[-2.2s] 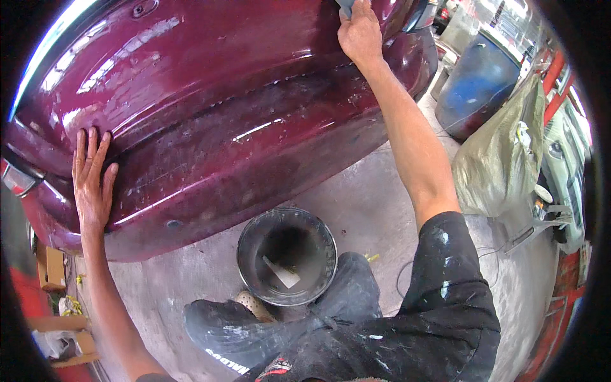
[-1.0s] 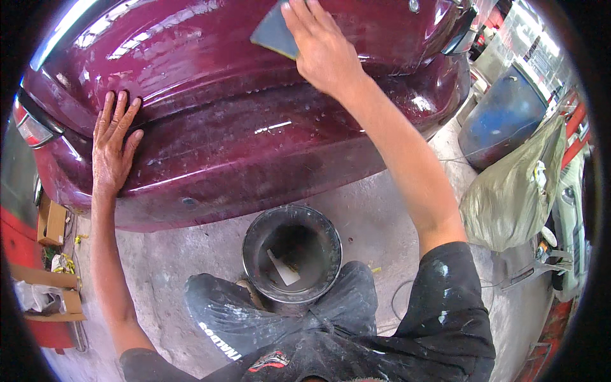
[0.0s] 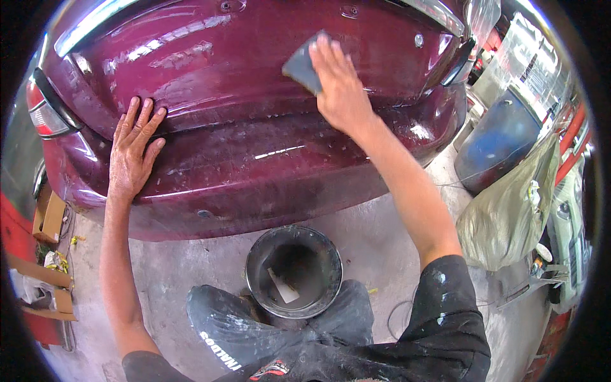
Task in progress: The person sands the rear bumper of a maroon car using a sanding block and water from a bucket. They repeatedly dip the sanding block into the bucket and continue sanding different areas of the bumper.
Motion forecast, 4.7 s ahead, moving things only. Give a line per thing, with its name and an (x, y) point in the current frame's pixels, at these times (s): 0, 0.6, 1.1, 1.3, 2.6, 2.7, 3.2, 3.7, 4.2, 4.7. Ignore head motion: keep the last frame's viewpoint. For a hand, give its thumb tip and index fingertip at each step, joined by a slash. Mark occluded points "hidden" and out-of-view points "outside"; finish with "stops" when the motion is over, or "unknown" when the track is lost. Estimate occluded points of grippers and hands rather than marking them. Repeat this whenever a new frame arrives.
grey folded sandpaper pad: (305, 65) (341, 88) (356, 170) (343, 178) (129, 75) (130, 94) (101, 82) (90, 73) (118, 41) (173, 23)
right hand: (319, 81)/(315, 46) (341, 101)/(340, 81) (354, 174)/(346, 178) (339, 180)/(332, 183) (319, 105)/(324, 81) (321, 106)/(326, 82) (317, 107)/(323, 87) (321, 107)/(326, 87) (311, 109)/(320, 89) (312, 109)/(321, 89)

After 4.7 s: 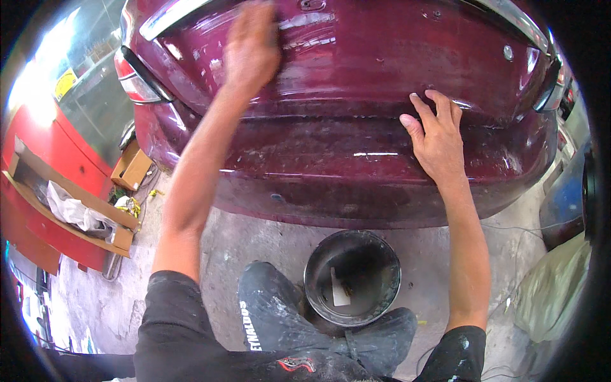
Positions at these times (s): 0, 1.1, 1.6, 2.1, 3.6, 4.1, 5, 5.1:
grey folded sandpaper pad: (267, 19) outside (478, 42) (502, 51) (527, 86) (518, 82) (506, 82) (492, 78)
left hand: (270, 27)/(269, 6) (339, 17)/(354, 1) (477, 35)/(486, 23) (498, 46)/(507, 38) (517, 95)/(530, 85) (512, 83)/(526, 73) (497, 83)/(513, 80) (487, 79)/(508, 78)
right hand: (404, 118)/(415, 98) (433, 132)/(447, 112) (442, 135)/(456, 120) (452, 139)/(466, 129) (461, 144)/(472, 135) (456, 140)/(466, 133) (463, 142)/(471, 141) (463, 141)/(469, 140)

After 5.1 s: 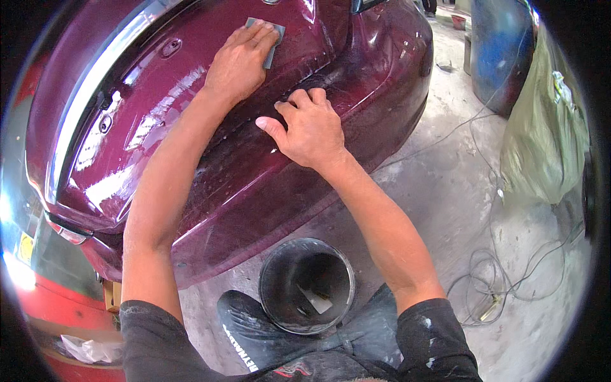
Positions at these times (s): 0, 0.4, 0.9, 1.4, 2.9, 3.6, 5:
grey folded sandpaper pad: (266, 40) (252, 40) (249, 16) (240, 22) hidden (281, 262) (274, 267)
left hand: (265, 45)/(281, 23) (242, 47)/(263, 23) (237, 24)/outside (235, 20)/outside (275, 40)/(285, 17) (271, 270)/(281, 256) (264, 274)/(271, 266)

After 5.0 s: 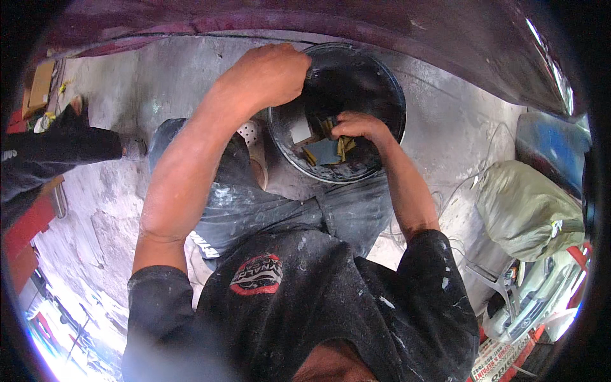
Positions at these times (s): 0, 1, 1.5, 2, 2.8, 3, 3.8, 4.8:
grey folded sandpaper pad: (308, 73) (314, 74) (318, 75) (301, 65) (307, 60) (309, 59) hidden hidden
bunch of grey and yellow sandpaper pieces: (329, 145) (323, 124) (304, 131) (314, 130) (310, 116) (308, 113) (319, 135) (318, 123)
left hand: (287, 75)/(299, 67) (283, 74)/(281, 69) (284, 79)/(297, 65) (278, 79)/(277, 60) (280, 70)/(279, 50) (288, 71)/(288, 53) (284, 78)/(285, 63) (299, 62)/(300, 55)
right hand: (333, 137)/(340, 131) (333, 103)/(330, 94) (307, 104)/(301, 93) (322, 113)/(323, 107) (325, 114)/(328, 111) (330, 114)/(331, 112) (329, 108)/(333, 98) (349, 113)/(340, 98)

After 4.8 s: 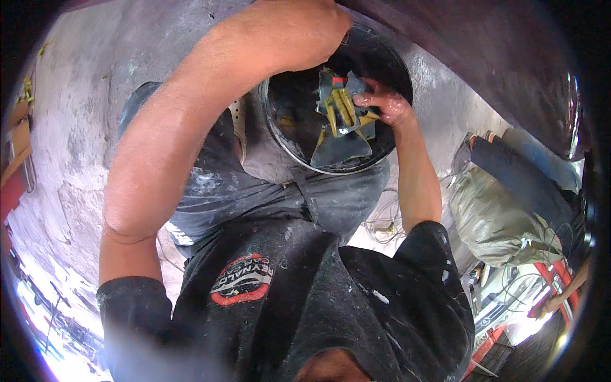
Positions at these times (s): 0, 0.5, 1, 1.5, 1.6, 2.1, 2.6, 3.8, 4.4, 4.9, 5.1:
grey folded sandpaper pad: hidden hidden hidden hidden hidden (347, 57) (320, 56) (327, 49) (318, 52) stops
bunch of grey and yellow sandpaper pieces: (342, 117) (360, 99) (314, 124) (314, 124) (314, 124) (314, 124) (314, 124) (325, 107) (312, 116) (333, 103) (331, 102)
left hand: (325, 37)/(325, 28) (317, 49)/(313, 43) (320, 58)/(314, 49) (319, 58)/(312, 50) (321, 55)/(315, 48) (323, 56)/(320, 50) (296, 71)/(289, 61) (302, 54)/(302, 46) (289, 54)/(298, 46) (296, 42)/(317, 38) (294, 42)/(317, 36)
right hand: (355, 101)/(344, 81) (374, 77)/(358, 69) (312, 55)/(320, 48) (315, 76)/(319, 69) (322, 84)/(318, 81) (326, 81)/(328, 72) (303, 90)/(302, 84) (324, 68)/(326, 58) (306, 99)/(305, 97) (336, 76)/(320, 74) (332, 71)/(322, 73)

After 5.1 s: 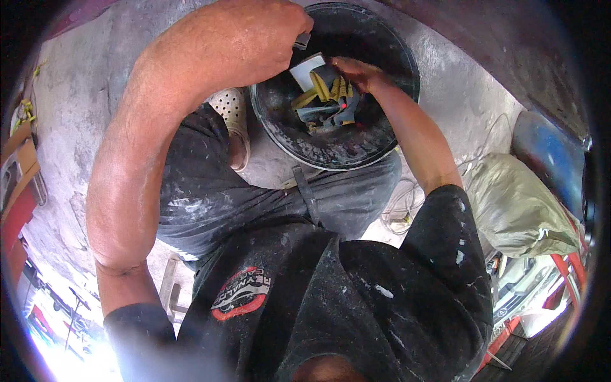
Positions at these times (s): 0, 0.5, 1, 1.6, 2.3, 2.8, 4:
grey folded sandpaper pad: (302, 40) (320, 32) (308, 54) (302, 40) (314, 39) (308, 37) (286, 50)
bunch of grey and yellow sandpaper pieces: (325, 95) (330, 100) (318, 109) (306, 118) (331, 108) (317, 103) (317, 103)
left hand: (268, 37)/(296, 26) (292, 30)/(321, 20) (272, 50)/(306, 34) (272, 49)/(276, 43) (294, 36)/(317, 30) (294, 34)/(315, 29) (250, 51)/(288, 36)
right hand: (330, 61)/(321, 63) (325, 70)/(318, 76) (288, 78)/(292, 72) (294, 106)/(295, 111) (322, 60)/(309, 77) (326, 52)/(330, 43) (310, 76)/(321, 67)

